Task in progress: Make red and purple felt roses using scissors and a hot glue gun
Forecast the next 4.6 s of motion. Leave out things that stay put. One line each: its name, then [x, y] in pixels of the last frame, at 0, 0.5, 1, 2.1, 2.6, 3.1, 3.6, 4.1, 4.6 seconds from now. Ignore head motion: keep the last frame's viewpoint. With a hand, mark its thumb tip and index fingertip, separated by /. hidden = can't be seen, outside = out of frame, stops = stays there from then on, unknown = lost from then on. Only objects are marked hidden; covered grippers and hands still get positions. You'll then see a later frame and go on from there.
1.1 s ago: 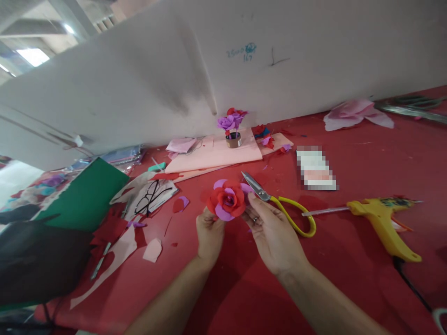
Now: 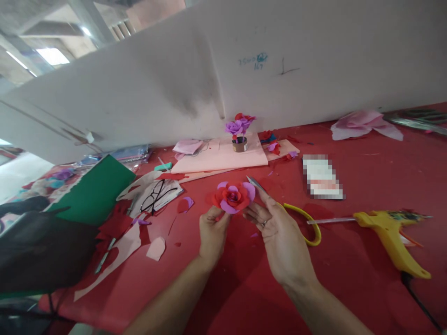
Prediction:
left hand: [233, 209]/[234, 210] [238, 211]/[239, 210] [241, 213]/[242, 212] [237, 214]/[237, 210] [239, 214]/[236, 213] [243, 223]/[240, 223] [239, 220]/[236, 221] [241, 217]/[241, 213] [238, 214]/[239, 216]
right hand: [269, 198]/[255, 187] [249, 208]/[249, 204] [248, 214]/[246, 213] [257, 215]/[247, 211] [253, 209]/[255, 196] [251, 204]/[261, 204] [245, 219]/[238, 201] [242, 217]/[245, 209] [258, 217]/[255, 217]

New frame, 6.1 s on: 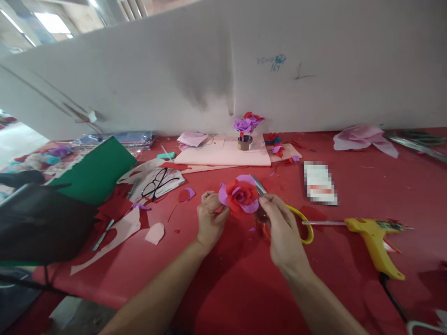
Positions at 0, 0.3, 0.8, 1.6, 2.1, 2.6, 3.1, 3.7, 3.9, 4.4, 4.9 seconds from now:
left hand: [228, 203]/[231, 213] [229, 204]/[234, 205] [229, 203]/[230, 203] [229, 204]/[231, 201] [231, 205]/[231, 201] [232, 205]/[232, 202] [231, 206]/[230, 201] [232, 206]/[232, 200] [233, 206]/[233, 200] [231, 205]/[231, 199] [230, 204]/[229, 199]
right hand: [263, 199]/[260, 206] [255, 202]/[257, 211] [248, 208]/[249, 210] [254, 203]/[256, 207] [256, 202]/[256, 204] [260, 198]/[259, 203] [260, 199]/[254, 203] [251, 205]/[252, 201] [261, 199]/[262, 196] [260, 204]/[266, 194] [259, 208]/[261, 198]

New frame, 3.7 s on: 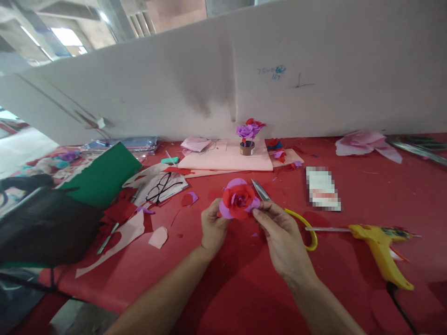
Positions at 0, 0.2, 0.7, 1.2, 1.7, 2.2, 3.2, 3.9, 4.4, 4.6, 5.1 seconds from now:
red and purple felt rose: [239, 199] [242, 200] [241, 201] [241, 201] [246, 208] [247, 209] [240, 203] [241, 201] [244, 205] [240, 196] [239, 197]
left hand: [235, 211]/[234, 205] [236, 211]/[236, 205] [234, 210]/[234, 203] [233, 209]/[232, 204] [236, 211]/[237, 208] [243, 214]/[244, 212] [233, 208]/[234, 206] [234, 210]/[235, 206] [238, 212]/[238, 206] [240, 209]/[239, 207] [247, 212]/[245, 211]
right hand: [253, 210]/[255, 207] [264, 204]/[265, 201] [263, 209]/[269, 200] [262, 213]/[264, 203] [258, 206]/[255, 204] [270, 200]/[267, 203] [251, 214]/[253, 207] [254, 213]/[261, 201] [281, 199]/[277, 197] [283, 200]/[284, 199] [249, 210]/[250, 205]

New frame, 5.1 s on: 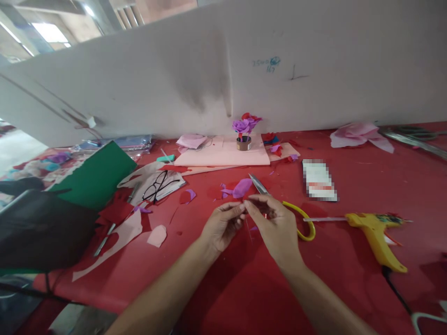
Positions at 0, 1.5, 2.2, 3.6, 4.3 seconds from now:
red and purple felt rose: [237, 191] [231, 187] [229, 186] [240, 190] [240, 190]
yellow hot glue gun: [378, 226] [378, 226] [401, 238] [264, 255] [266, 256]
left hand: [245, 205]/[243, 205] [237, 202]/[232, 202] [232, 198]/[229, 200] [241, 205]/[236, 206] [240, 205]/[235, 206]
right hand: [248, 203]/[249, 199] [336, 212]/[326, 204] [373, 231]/[381, 227] [264, 240]/[264, 243] [264, 240]/[269, 254]

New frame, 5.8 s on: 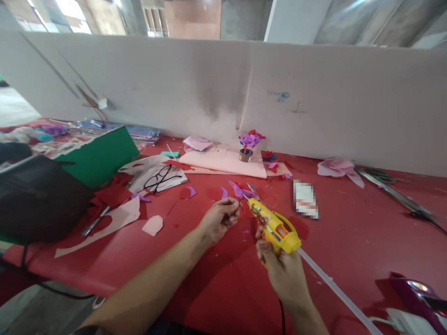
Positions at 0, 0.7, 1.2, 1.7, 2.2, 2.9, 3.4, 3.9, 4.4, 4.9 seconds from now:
red and purple felt rose: [242, 192] [240, 191] [237, 188] [230, 183] [231, 185] [234, 187] stops
yellow hot glue gun: [274, 231] [276, 229] [323, 236] [362, 230] [280, 229] [274, 225] [274, 223] [276, 227] [273, 222] [292, 229]
left hand: [242, 205]/[235, 206] [241, 205]/[235, 206] [237, 203]/[234, 203] [233, 198]/[230, 198] [235, 199]/[231, 200] stops
right hand: [260, 237]/[256, 237] [261, 234]/[257, 235] [304, 240]/[296, 253] [351, 231]/[334, 238] [270, 235]/[260, 237] [258, 230]/[260, 245] [261, 227]/[263, 244] [261, 231]/[264, 252] [258, 229]/[259, 241] [279, 236]/[272, 240]

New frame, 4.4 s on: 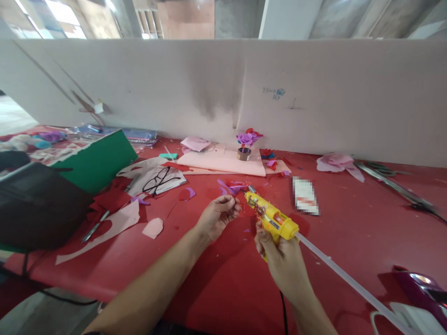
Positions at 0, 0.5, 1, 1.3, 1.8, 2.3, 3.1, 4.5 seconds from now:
red and purple felt rose: [233, 188] [232, 186] [240, 202] [228, 185] [220, 180] [225, 182] stops
yellow hot glue gun: [272, 221] [291, 227] [352, 232] [328, 187] [278, 201] [263, 209] stops
left hand: [237, 202]/[232, 202] [235, 201]/[231, 200] [240, 208]/[239, 202] [229, 194]/[229, 192] [225, 190]/[224, 191] [230, 194]/[227, 196] stops
right hand: [257, 228]/[258, 240] [278, 234]/[272, 238] [342, 225]/[325, 231] [324, 186]/[310, 194] [269, 204]/[264, 214] [251, 217]/[249, 223] [248, 215]/[253, 227] [250, 214]/[258, 233]

